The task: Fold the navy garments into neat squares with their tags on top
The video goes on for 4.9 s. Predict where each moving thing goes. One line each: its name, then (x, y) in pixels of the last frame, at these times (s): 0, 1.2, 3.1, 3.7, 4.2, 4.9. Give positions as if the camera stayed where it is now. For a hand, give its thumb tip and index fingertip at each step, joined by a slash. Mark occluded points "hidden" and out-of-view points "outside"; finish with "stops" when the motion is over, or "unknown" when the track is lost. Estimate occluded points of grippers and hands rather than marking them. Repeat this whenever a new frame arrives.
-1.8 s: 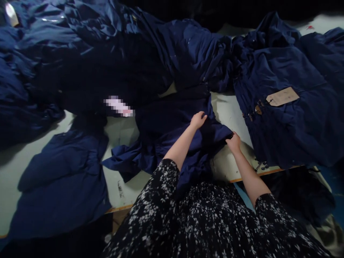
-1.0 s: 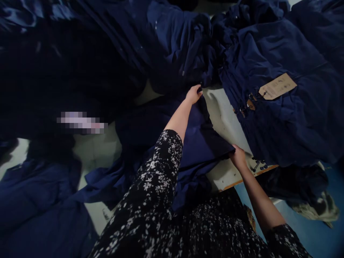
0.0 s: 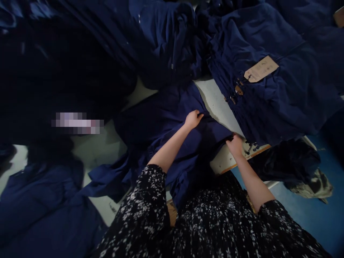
navy garment with brown tag: (180, 136) (176, 143) (175, 147) (175, 146) stops
left hand: (202, 113)/(199, 117) (170, 154)/(164, 142) (146, 174)/(136, 165) (137, 187)/(138, 183) (136, 152)/(139, 149) (164, 157)/(154, 146)
right hand: (228, 140)/(228, 136) (201, 135)/(199, 125) unknown

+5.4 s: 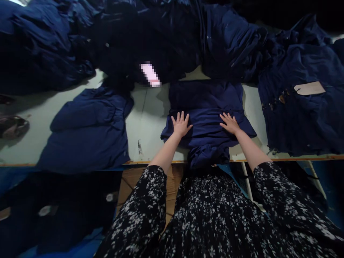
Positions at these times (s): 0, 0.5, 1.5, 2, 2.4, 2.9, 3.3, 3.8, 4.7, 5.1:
navy garment with brown tag: (206, 122) (211, 123) (214, 123) (210, 118) (210, 115) stops
left hand: (192, 126)/(190, 116) (193, 149)/(196, 144) (202, 139)/(200, 133) (199, 131)/(201, 127) (208, 126)/(207, 126) (195, 113)/(197, 114) (187, 120)/(190, 119) (192, 132)/(188, 135) (198, 119)/(192, 120) (190, 115)/(189, 120)
right hand: (221, 125)/(219, 117) (228, 140)/(223, 135) (239, 138)/(231, 129) (228, 122)/(226, 122) (229, 131)/(227, 129) (223, 117)/(221, 115) (231, 122)/(225, 120) (223, 132)/(223, 129) (215, 114)/(217, 118) (221, 111)/(222, 114)

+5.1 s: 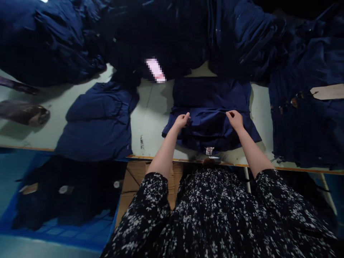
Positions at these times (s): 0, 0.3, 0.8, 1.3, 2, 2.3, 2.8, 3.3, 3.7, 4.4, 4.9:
left hand: (192, 113)/(191, 118) (194, 112)/(191, 116) (202, 121)/(204, 118) (209, 131)/(208, 120) (190, 148)/(195, 140) (190, 149)/(197, 143) (208, 125)/(213, 117) (208, 117)/(210, 112) (197, 90)/(198, 87) (189, 84)/(190, 78) (182, 100)/(177, 99)
right hand: (225, 111)/(226, 114) (224, 106)/(224, 110) (222, 121)/(221, 114) (214, 133)/(217, 123) (237, 148)/(232, 142) (243, 148)/(233, 143) (219, 126)/(217, 118) (217, 110)/(215, 107) (219, 87)/(218, 84) (228, 80)/(228, 77) (236, 93)/(239, 93)

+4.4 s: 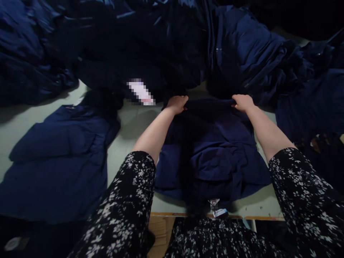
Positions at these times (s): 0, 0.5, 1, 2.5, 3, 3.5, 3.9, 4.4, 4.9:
navy garment with brown tag: (211, 149) (212, 161) (214, 166) (211, 159) (211, 152) (210, 154) (210, 153) (212, 155) (213, 154)
left hand: (186, 109)/(187, 102) (178, 139)/(171, 137) (179, 189)/(185, 187) (159, 135)/(154, 141) (163, 139)/(157, 138) (189, 162)/(183, 146) (186, 162)/(181, 147) (188, 178)/(193, 168) (180, 172)/(187, 165)
right hand: (232, 106)/(232, 101) (248, 133)/(250, 130) (254, 186)/(242, 178) unknown

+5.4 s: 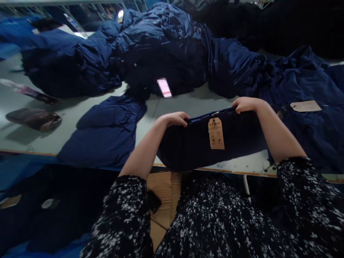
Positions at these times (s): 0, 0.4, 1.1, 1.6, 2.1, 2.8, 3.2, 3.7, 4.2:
left hand: (184, 126)/(189, 128) (191, 131)/(193, 127) (209, 137)/(212, 131) (196, 140)/(193, 132) (181, 140)/(180, 136) (193, 137)/(195, 134) (207, 136)/(205, 128) (209, 123)/(208, 117) (201, 124)/(198, 123)
right hand: (234, 111)/(233, 112) (224, 123)/(220, 120) (215, 158)/(210, 151) (232, 129)/(231, 123) (240, 125)/(239, 120) (227, 125)/(224, 123) (214, 132)/(209, 131) (211, 153)/(207, 148) (220, 151)/(214, 153)

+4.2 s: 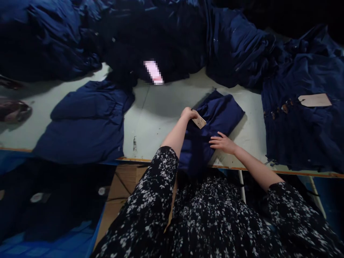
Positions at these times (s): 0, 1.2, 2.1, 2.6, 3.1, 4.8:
navy garment with brown tag: (206, 133) (209, 130) (213, 131) (211, 130) (210, 130) (217, 124)
left hand: (197, 117)/(194, 115) (204, 118)/(207, 110) (169, 115)/(163, 113) unknown
right hand: (217, 146)/(211, 149) (225, 128)/(227, 120) (242, 144)/(239, 141) (243, 148)/(239, 143) (223, 153)/(221, 144) unknown

